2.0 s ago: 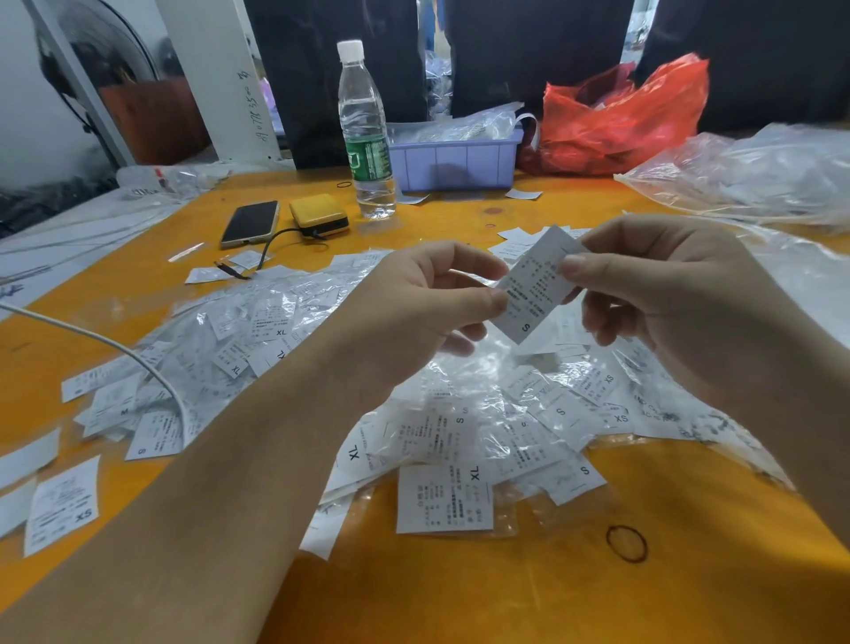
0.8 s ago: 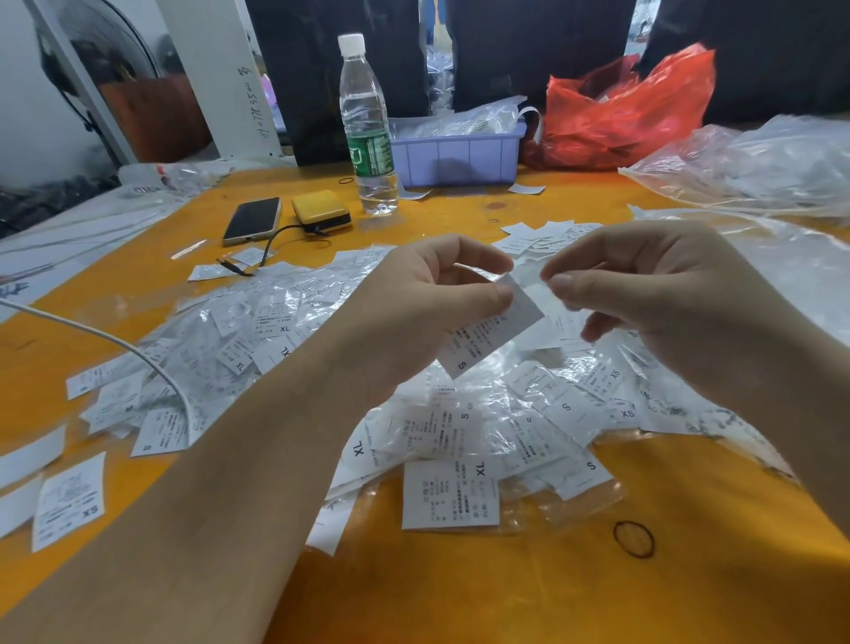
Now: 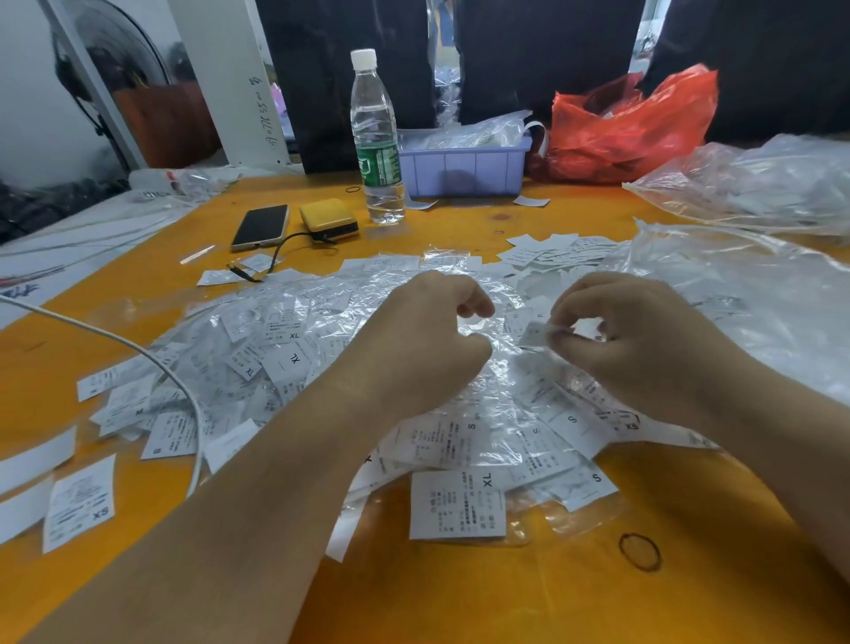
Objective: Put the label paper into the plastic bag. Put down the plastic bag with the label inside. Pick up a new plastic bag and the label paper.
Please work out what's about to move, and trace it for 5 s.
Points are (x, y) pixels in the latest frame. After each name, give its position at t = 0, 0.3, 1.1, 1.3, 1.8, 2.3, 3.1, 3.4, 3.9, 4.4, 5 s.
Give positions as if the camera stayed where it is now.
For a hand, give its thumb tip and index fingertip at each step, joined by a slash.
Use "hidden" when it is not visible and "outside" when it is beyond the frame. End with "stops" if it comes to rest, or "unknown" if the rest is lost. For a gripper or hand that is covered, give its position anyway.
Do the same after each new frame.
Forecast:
white XS size label: (534, 331) (543, 313) (557, 349) (561, 356) (562, 359) (551, 351) (523, 334) (526, 333) (522, 333) (517, 321) (515, 304)
small clear plastic bag: hidden hidden hidden hidden hidden (614, 294) (550, 307) (551, 309) (554, 289) (551, 290) (607, 254)
left hand: (480, 334)/(500, 306) (534, 319)/(534, 312) (539, 338)/(544, 363) (547, 345)/(548, 369) (551, 351)/(556, 373) (538, 340)/(553, 353) (540, 312)/(542, 331) (542, 308)/(540, 332) (536, 309)/(552, 327) (539, 295)/(538, 315) (509, 268)/(516, 239)
right hand: (546, 329)/(547, 339) (552, 320)/(545, 297) (682, 318)/(608, 292) (702, 337)/(641, 326) (684, 357)/(648, 328) (658, 307)/(595, 270) (554, 319)/(542, 275) (566, 340)/(531, 288) (566, 303)/(562, 275) (561, 298)/(561, 291) (619, 250)/(625, 265)

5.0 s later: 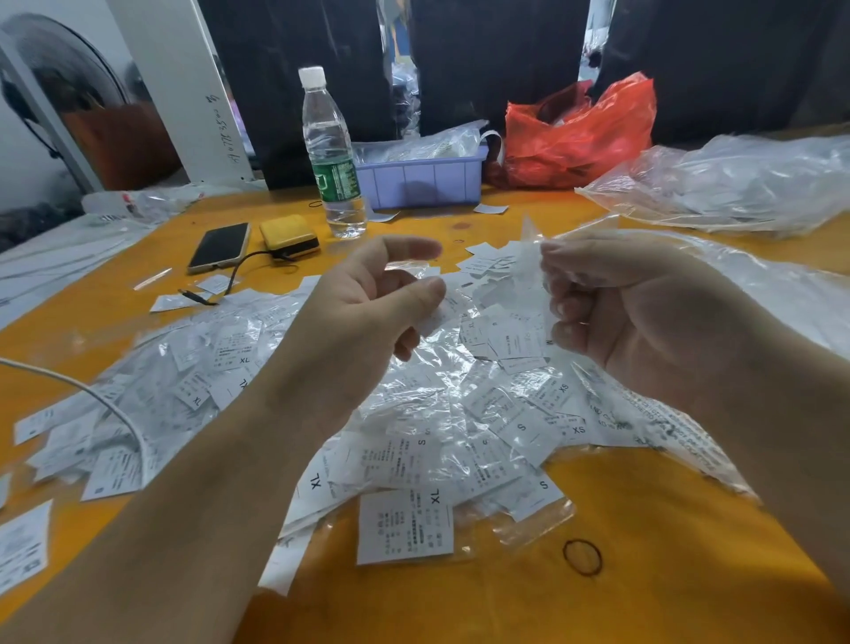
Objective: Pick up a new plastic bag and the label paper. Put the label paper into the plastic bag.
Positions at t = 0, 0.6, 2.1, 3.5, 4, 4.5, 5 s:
white XS size label: (451, 318) (449, 302) (469, 323) (472, 337) (479, 345) (474, 336) (473, 333)
small clear plastic bag: (534, 266) (542, 265) (516, 296) (530, 279) (536, 276) (526, 285) (517, 296)
left hand: (443, 284)/(450, 254) (439, 300)/(462, 298) (466, 311)/(474, 330) (465, 331)/(474, 341) (476, 345)/(487, 352) (464, 333)/(474, 344) (467, 325)/(477, 332)
right hand: (544, 261)/(553, 275) (518, 290)/(531, 300) (492, 314)/(491, 285) (502, 309)/(501, 267) (502, 302)/(509, 275) (495, 315)/(497, 290) (490, 325)/(486, 290)

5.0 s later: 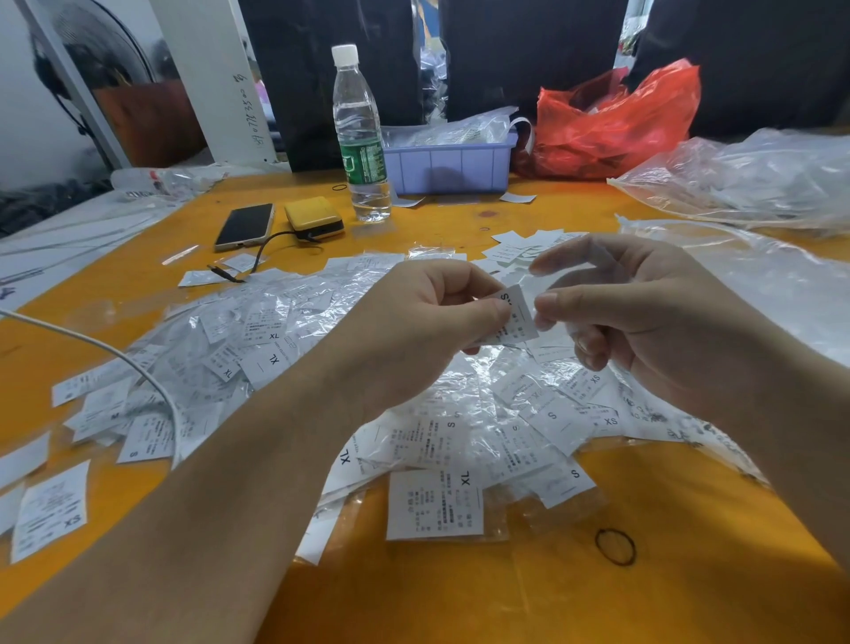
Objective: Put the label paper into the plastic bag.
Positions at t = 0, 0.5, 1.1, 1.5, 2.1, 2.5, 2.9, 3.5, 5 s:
white XS size label: (510, 317) (513, 328) (492, 337) (495, 301) (502, 297) (494, 280) (498, 284) (519, 305) (510, 308)
small clear plastic bag: (558, 281) (551, 283) (535, 293) (532, 282) (542, 276) (538, 265) (542, 270) (530, 294) (513, 306)
left hand: (503, 309)/(514, 316) (509, 320)/(521, 317) (515, 323)/(523, 286) (498, 298)/(507, 267) (505, 299)/(509, 258) (497, 275)/(495, 231) (501, 278)/(497, 232) (519, 313)/(518, 263) (474, 314)/(483, 317)
right hand: (529, 309)/(526, 274) (538, 312)/(523, 263) (543, 305)/(523, 269) (557, 288)/(542, 249) (560, 262)/(557, 248) (563, 259)/(562, 251) (558, 266)/(553, 249) (544, 291)/(538, 260) (541, 280)/(522, 282)

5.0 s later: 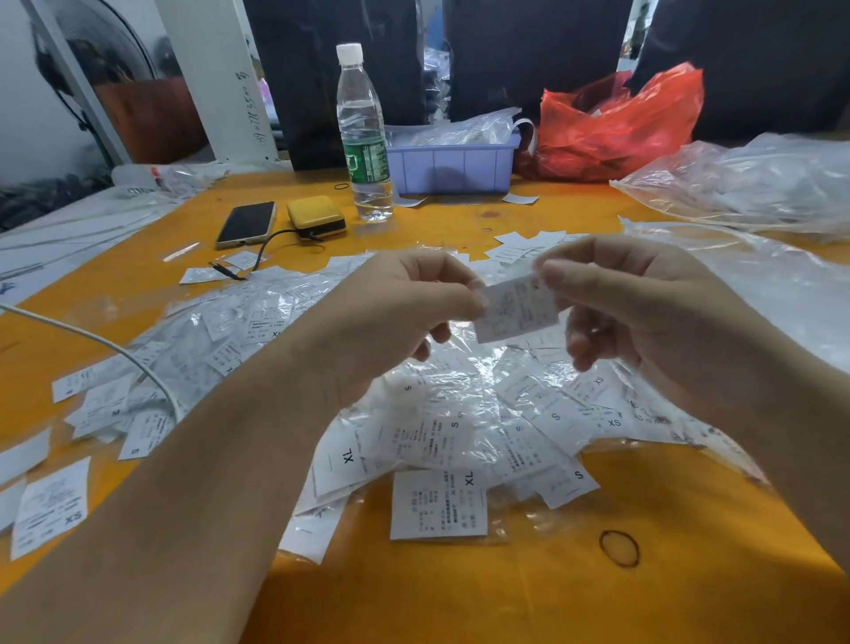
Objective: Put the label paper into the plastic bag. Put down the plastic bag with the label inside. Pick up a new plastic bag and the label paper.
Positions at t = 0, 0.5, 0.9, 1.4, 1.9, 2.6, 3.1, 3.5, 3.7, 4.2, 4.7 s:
white XS size label: (515, 308) (469, 422) stops
small clear plastic bag: (518, 307) (471, 419) stops
white M size label: hidden (543, 332) (551, 341) (532, 324) (514, 360) (516, 357) (515, 366) (517, 366) (520, 365) (524, 364) (503, 339)
left hand: (479, 314)/(489, 317) (430, 294)/(408, 323) (475, 339)/(460, 352) (543, 319)/(501, 336) (512, 332)/(509, 352) (498, 337)/(521, 332) (494, 343)/(524, 339) (499, 341)/(531, 337) (502, 342)/(532, 339) (506, 340)/(537, 341) (489, 320)/(519, 299)
right hand: (548, 281)/(528, 282) (555, 309)/(549, 306) (568, 342)/(534, 314) (512, 342)/(499, 297) (538, 348)/(509, 304) (668, 319)/(613, 299) (645, 363)/(610, 337) (641, 368)/(609, 311) (638, 367)/(612, 294) (640, 360)/(614, 298) (551, 312)/(524, 247)

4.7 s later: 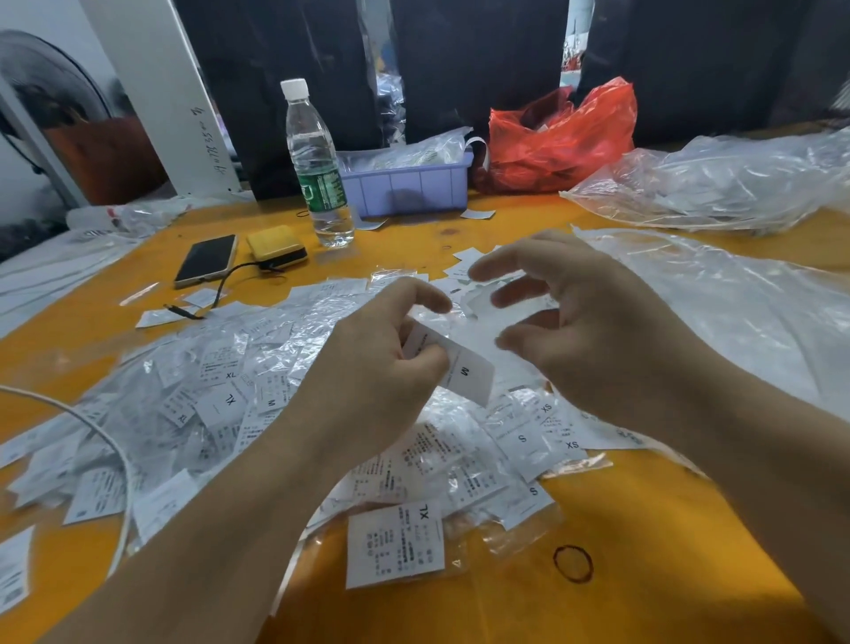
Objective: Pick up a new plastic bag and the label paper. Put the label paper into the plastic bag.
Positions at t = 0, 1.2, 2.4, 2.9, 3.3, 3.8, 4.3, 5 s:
white M size label: (449, 363) (475, 374) (449, 362) (454, 355) (413, 336) (448, 360) (457, 364) (461, 362)
small clear plastic bag: (498, 313) (470, 355) (462, 346) (469, 348) (479, 332) (484, 348) (476, 312) (473, 330)
left hand: (437, 343)/(462, 321) (475, 316)/(484, 366) (451, 320)/(455, 340) (452, 327)/(454, 352) (452, 316)/(444, 341) (516, 358)/(486, 351) (463, 337)/(465, 354) (456, 317)/(464, 342)
right hand: (494, 332)/(458, 272) (489, 356)/(460, 289) (468, 365)/(454, 332) (476, 354)/(464, 346) (467, 324)/(492, 344) (463, 330)/(506, 342) (467, 319)/(482, 317) (452, 328)/(469, 331)

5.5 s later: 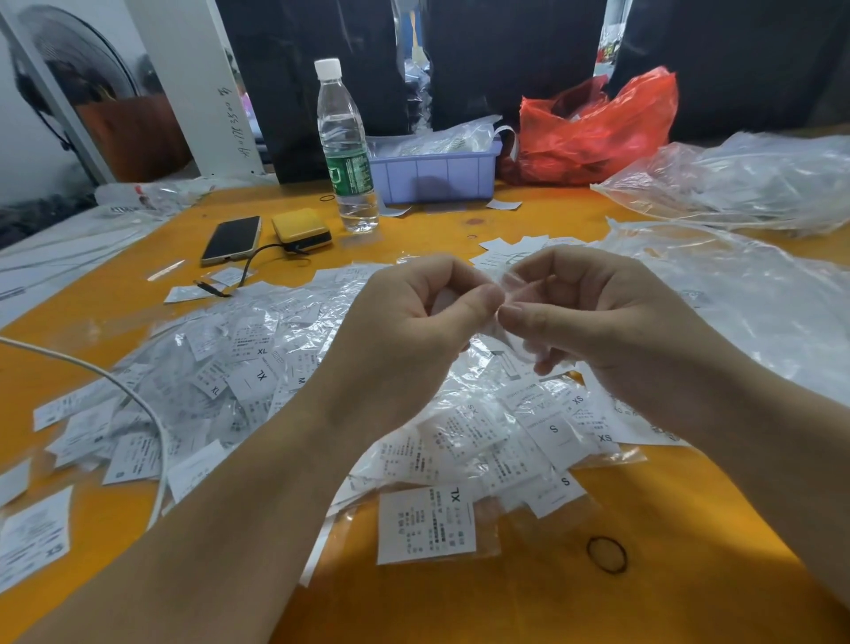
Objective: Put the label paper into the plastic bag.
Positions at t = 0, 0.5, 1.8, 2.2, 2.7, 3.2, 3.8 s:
white M size label: (491, 328) (476, 309) (441, 247) (445, 268) (461, 282) (448, 271) (433, 261)
small clear plastic bag: (509, 307) (510, 289) (522, 302) (504, 299) (532, 291) (552, 284) (545, 286)
left hand: (501, 291)/(508, 308) (495, 279)/(485, 294) (436, 240)/(434, 213) (466, 265)/(449, 243) (475, 283)/(462, 251) (463, 273)/(448, 241) (450, 260)/(435, 234)
right hand: (507, 319)/(492, 303) (511, 295)/(512, 312) (523, 304)/(523, 322) (522, 319)/(524, 301) (530, 305)/(531, 299) (542, 287)/(561, 273) (532, 298)/(520, 260)

